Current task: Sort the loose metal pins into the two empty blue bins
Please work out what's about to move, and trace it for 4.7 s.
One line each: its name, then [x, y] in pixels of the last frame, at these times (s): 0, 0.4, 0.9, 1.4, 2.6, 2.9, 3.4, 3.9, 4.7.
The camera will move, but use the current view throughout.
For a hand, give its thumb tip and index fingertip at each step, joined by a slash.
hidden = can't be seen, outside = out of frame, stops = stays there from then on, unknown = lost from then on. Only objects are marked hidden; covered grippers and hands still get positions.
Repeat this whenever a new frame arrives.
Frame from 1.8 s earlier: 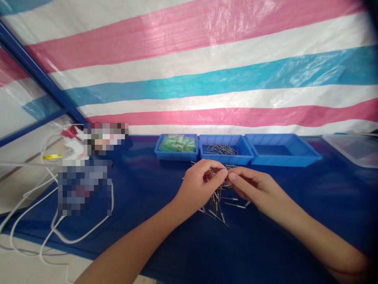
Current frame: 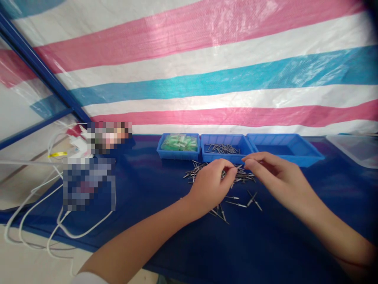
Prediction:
metal pin: [239, 166] [234, 168] [232, 168] [244, 137] hidden hidden hidden hidden hidden
metal pin: hidden hidden hidden hidden [247, 160] [240, 167] [239, 166] [237, 165] hidden
left hand: [238, 172]/[237, 174] [234, 175]/[235, 175] [232, 173]/[228, 173] [225, 166]/[224, 160] [246, 167]/[245, 167] [238, 169]/[240, 168] [235, 168]/[238, 165] [235, 170]/[237, 168] [219, 177]/[218, 180]
right hand: [245, 164]/[243, 166] [236, 173]/[235, 174] [235, 175]/[230, 174] [244, 140]/[237, 150] [248, 164]/[245, 172] [239, 170]/[238, 182] [241, 170]/[238, 170] [240, 168]/[241, 165] [247, 176]/[240, 176]

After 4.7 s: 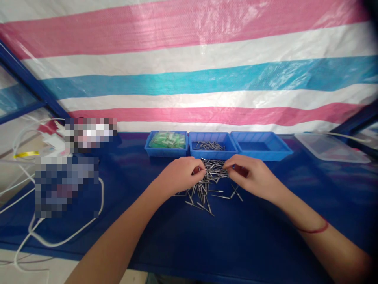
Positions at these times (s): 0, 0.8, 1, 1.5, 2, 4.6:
left hand: [205, 173]/[204, 176] [214, 170]/[211, 166] [220, 168]/[219, 167] [219, 166]/[219, 163] [217, 164]/[218, 168] [205, 180]/[203, 183]
right hand: [229, 171]/[223, 172] [222, 174]/[224, 177] [222, 167]/[220, 170] [220, 168]/[218, 172] [222, 165]/[223, 164] unknown

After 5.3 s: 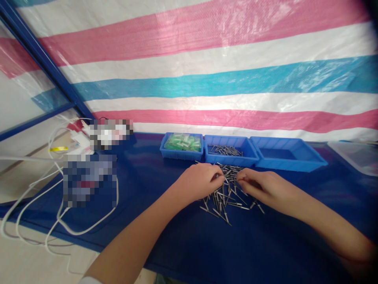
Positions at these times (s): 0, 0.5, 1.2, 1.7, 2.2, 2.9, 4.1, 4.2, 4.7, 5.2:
metal pin: hidden hidden hidden hidden hidden [262, 158] [248, 168] [245, 162] hidden hidden
left hand: [225, 179]/[223, 182] [244, 171]/[244, 173] [238, 168]/[239, 171] [232, 167]/[233, 168] [257, 179]/[261, 180] [264, 171]/[263, 169] [245, 167]/[248, 175] [243, 163]/[246, 172] [222, 172]/[223, 173] [242, 173]/[241, 174]
right hand: [240, 185]/[239, 188] [241, 177]/[244, 178] [244, 176]/[245, 170] [243, 144]/[245, 141] [268, 154]/[267, 148] [264, 158]/[261, 161] [252, 169]/[252, 167] [249, 162]/[249, 162] [248, 148]/[246, 141] [259, 158]/[255, 154]

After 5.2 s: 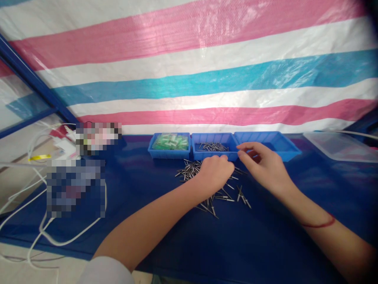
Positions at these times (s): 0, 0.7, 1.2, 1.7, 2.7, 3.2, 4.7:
metal pin: hidden hidden [235, 156] [219, 165] [219, 165] hidden hidden
left hand: [227, 169]/[226, 170] [231, 167]/[231, 171] [231, 166]/[234, 165] [223, 169]/[221, 166] [217, 167]/[219, 173] [206, 165]/[209, 164] [202, 173]/[201, 168]
right hand: [240, 154]/[237, 150] [237, 156]/[234, 154] [237, 156]/[234, 156] [221, 168]/[221, 179] [222, 172]/[222, 167] [218, 140]/[220, 132] [224, 172]/[222, 173]

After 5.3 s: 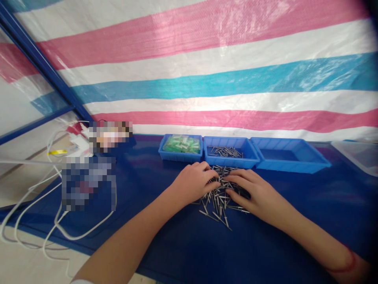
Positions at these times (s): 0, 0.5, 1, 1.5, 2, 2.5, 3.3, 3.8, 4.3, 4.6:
left hand: [220, 185]/[217, 179] [216, 183]/[218, 180] [217, 182]/[216, 179] [218, 179]/[215, 179] [208, 173]/[213, 174] [233, 173]/[238, 172] [240, 173]/[239, 174] [242, 173]/[241, 177] stops
right hand: [229, 191]/[223, 181] [233, 187]/[225, 183] [234, 185]/[225, 181] [232, 188]/[225, 185] [244, 182]/[235, 180] [260, 175]/[250, 175] [257, 174]/[250, 173] stops

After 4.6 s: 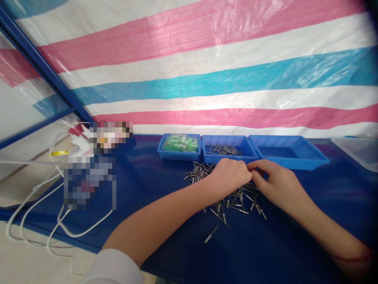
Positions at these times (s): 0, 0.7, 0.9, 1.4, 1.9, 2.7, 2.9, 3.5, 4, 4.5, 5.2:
metal pin: hidden hidden hidden hidden hidden hidden hidden [240, 169] [231, 179] hidden hidden
left hand: [242, 173]/[240, 174] [242, 171]/[239, 174] [240, 173]/[240, 175] [236, 173]/[235, 175] [236, 172]/[236, 172] [231, 169]/[230, 172] [232, 170]/[232, 172] [241, 175]/[240, 175] [239, 183]/[238, 185] [224, 174]/[222, 165] [195, 177]/[195, 179]
right hand: [253, 172]/[245, 171] [251, 171]/[245, 172] [251, 172]/[244, 172] [252, 171]/[245, 170] [253, 170]/[246, 170] [262, 167]/[252, 165] [260, 167]/[251, 166] [243, 172]/[240, 175] [236, 182]/[231, 179] unknown

